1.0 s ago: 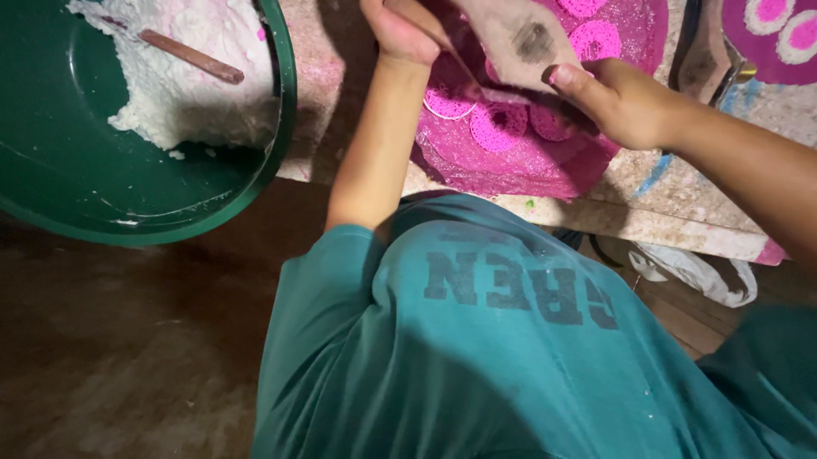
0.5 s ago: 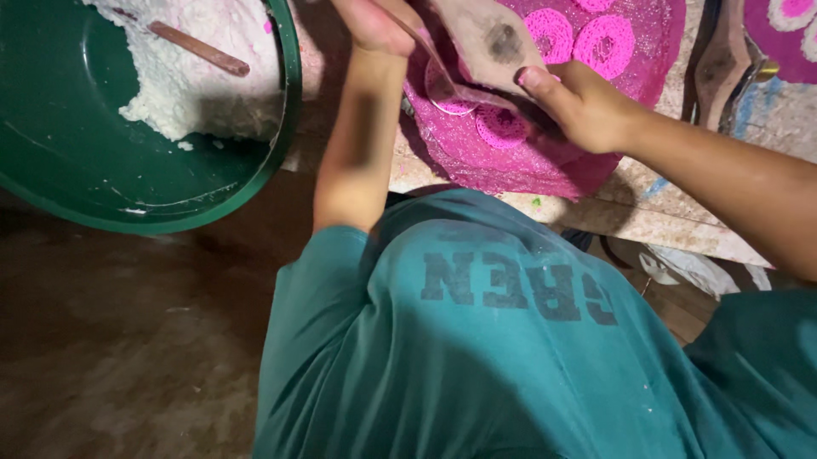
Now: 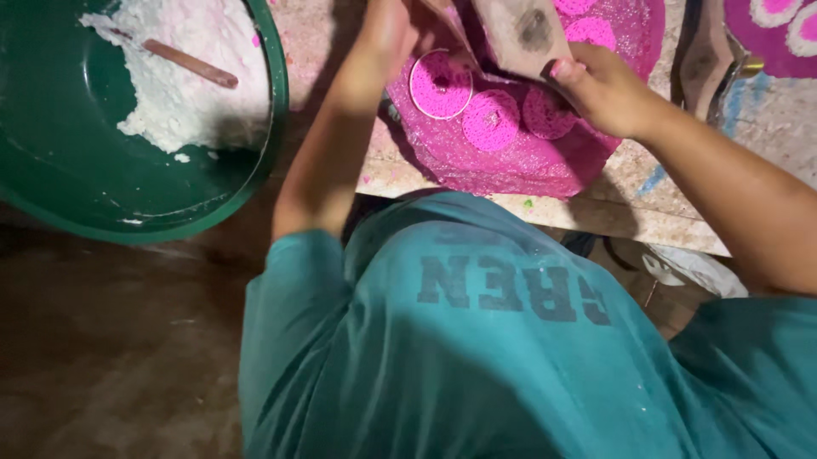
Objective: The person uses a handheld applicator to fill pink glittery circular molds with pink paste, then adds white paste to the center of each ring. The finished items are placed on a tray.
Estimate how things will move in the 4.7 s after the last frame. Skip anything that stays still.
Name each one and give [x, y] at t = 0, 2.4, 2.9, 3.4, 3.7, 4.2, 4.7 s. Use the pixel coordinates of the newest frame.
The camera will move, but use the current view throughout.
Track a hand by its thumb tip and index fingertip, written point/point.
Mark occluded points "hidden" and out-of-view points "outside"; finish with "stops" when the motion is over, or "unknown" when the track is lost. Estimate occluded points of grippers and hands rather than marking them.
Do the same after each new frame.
wooden press plunger, pink-stained: [526, 32] outside outside outside outside [730, 46] [803, 114]
wooden press with brass barrel, pink-stained: [475, 54] outside outside outside outside [676, 27] [733, 115]
thin white ring mold: [440, 84] [440, 84] [440, 84] [440, 84] [477, 7] outside outside
right hand: [553, 66]/[551, 77] outside/[589, 22] outside/[547, 29] outside outside [706, 104]/[651, 80] [741, 186]/[669, 175]

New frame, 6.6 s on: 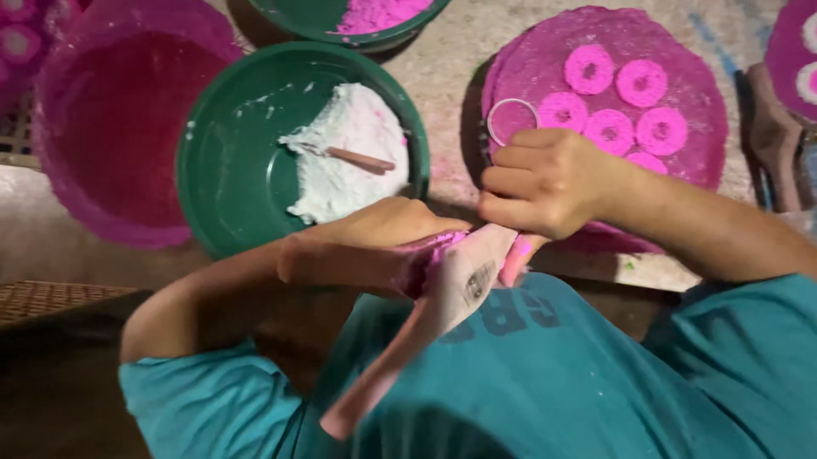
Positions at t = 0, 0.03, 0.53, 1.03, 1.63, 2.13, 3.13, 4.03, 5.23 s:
wooden press plunger, pink-stained: [465, 280] [439, 276] [267, 228] outside stops
wooden press with brass barrel, pink-stained: [415, 265] [396, 261] [179, 196] outside outside outside outside outside outside
left hand: [457, 285]/[473, 260] [435, 287]/[450, 257] [215, 240]/[247, 193] [225, 7]/[239, 7] outside outside outside outside outside
right hand: [501, 286]/[504, 211] [487, 289]/[482, 219] [361, 213]/[392, 188] outside outside outside outside outside [404, 10]/outside

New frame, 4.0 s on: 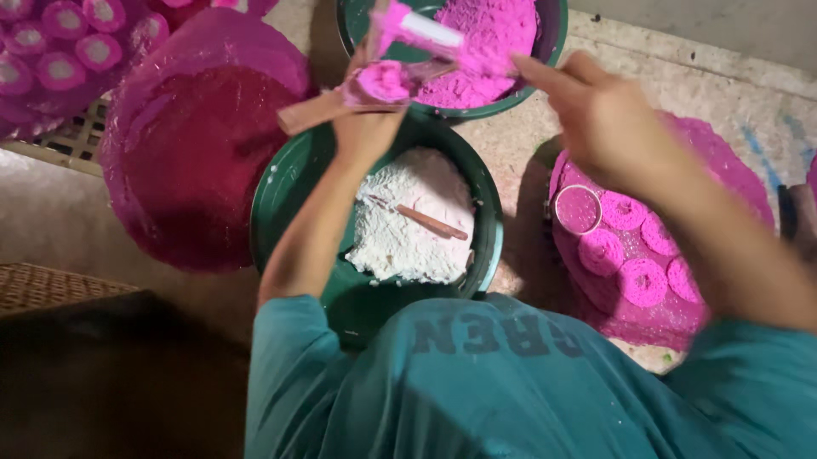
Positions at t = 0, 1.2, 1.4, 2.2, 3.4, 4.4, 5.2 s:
wooden press plunger, pink-stained: [402, 26] [402, 26] [402, 26] [402, 26] [402, 26] [613, 108] outside
wooden press with brass barrel, pink-stained: [379, 87] [395, 79] [401, 102] [413, 124] [392, 102] [485, 178] [716, 177]
wooden-handled knife, pink-coated: [500, 64] [461, 126] [497, 120] [477, 134] [466, 104] [458, 63] hidden
left hand: [418, 93]/[389, 56] [412, 83]/[410, 44] [418, 98]/[398, 56] [424, 127]/[416, 93] [403, 105]/[398, 83] [513, 205]/[509, 170] [599, 159]/[605, 127]
right hand: [538, 133]/[500, 46] [493, 156]/[481, 126] [534, 131]/[515, 113] [504, 148]/[496, 130] [490, 137]/[478, 105] [612, 149]/[610, 89] [783, 283]/[729, 232]

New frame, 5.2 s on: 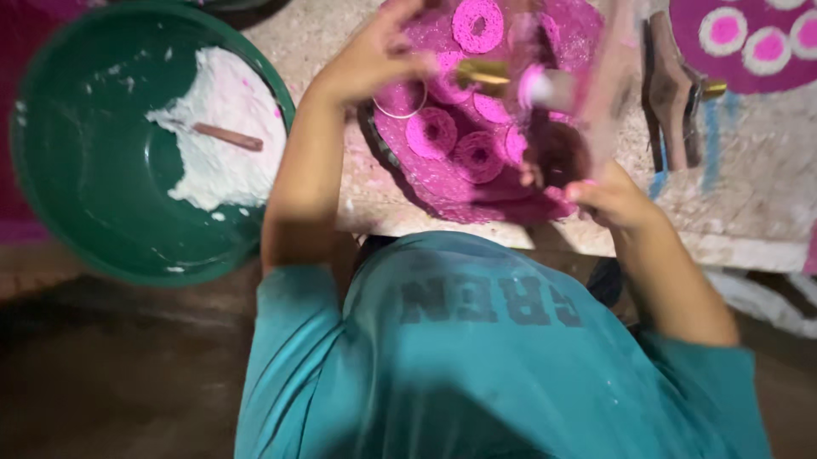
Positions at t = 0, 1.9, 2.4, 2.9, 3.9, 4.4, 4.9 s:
wooden press plunger, pink-stained: [597, 89] [507, 80] [491, 89] [506, 70] [610, 41] outside outside
wooden press with brass barrel, pink-stained: [517, 83] [475, 117] [465, 129] [468, 104] [580, 54] outside outside
thin white ring mold: [398, 92] [398, 92] [398, 92] [398, 92] [453, 149] [394, 213] hidden
right hand: [573, 196]/[539, 142] [548, 100]/[569, 128] [534, 110]/[544, 144] [550, 91]/[553, 117] [639, 37]/[572, 66] unknown

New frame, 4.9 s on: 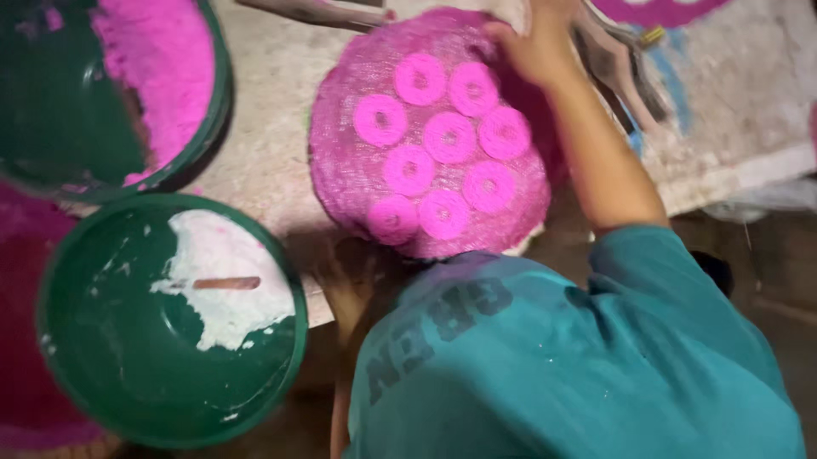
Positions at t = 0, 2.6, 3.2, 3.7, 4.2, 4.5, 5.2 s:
wooden press plunger, white-stained: [606, 57] [433, 119] [434, 96] [376, 442] outside outside outside
wooden press with brass barrel, white-stained: [638, 45] [416, 137] [411, 101] [363, 367] outside outside outside
wooden-handled knife, white-coated: [214, 283] [214, 283] [214, 283] [214, 283] [214, 283] [185, 283] [108, 283]
right hand: [525, 46]/[553, 6] [460, 124]/[475, 129] [461, 118]/[466, 128] [378, 424]/[309, 381] outside outside [70, 350]/[57, 345]

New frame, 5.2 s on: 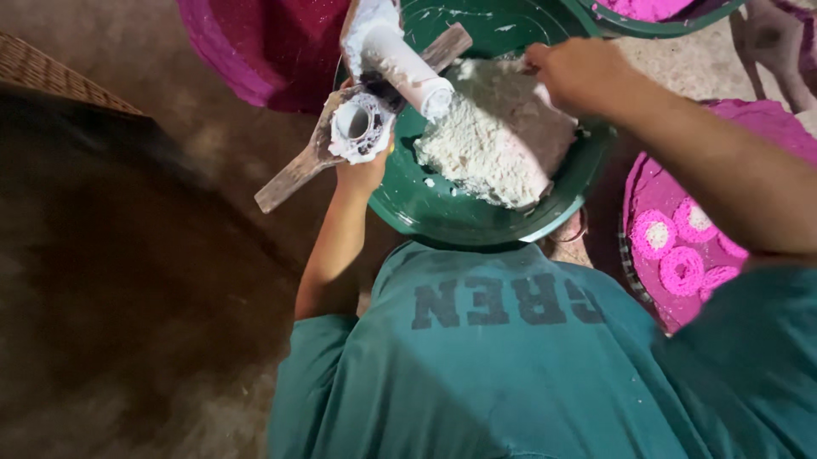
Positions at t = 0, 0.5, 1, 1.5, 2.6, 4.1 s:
wooden press with brass barrel, white-stained: [357, 125] [355, 107] [465, 120] [464, 121] [420, 45] [433, 60]
wooden-handled knife, white-coated: [517, 66] [501, 131] [520, 117] [503, 120] [476, 120] [479, 111]
left hand: [390, 129]/[383, 109] [387, 111]/[378, 95] [483, 144]/[479, 91] [470, 140]/[471, 82] [438, 46]/outside [454, 66]/[434, 1]
right hand: [544, 81]/[529, 69] [527, 150]/[508, 136] [567, 136]/[562, 120] [558, 153]/[552, 132] [518, 141]/[506, 115] [520, 143]/[511, 107]

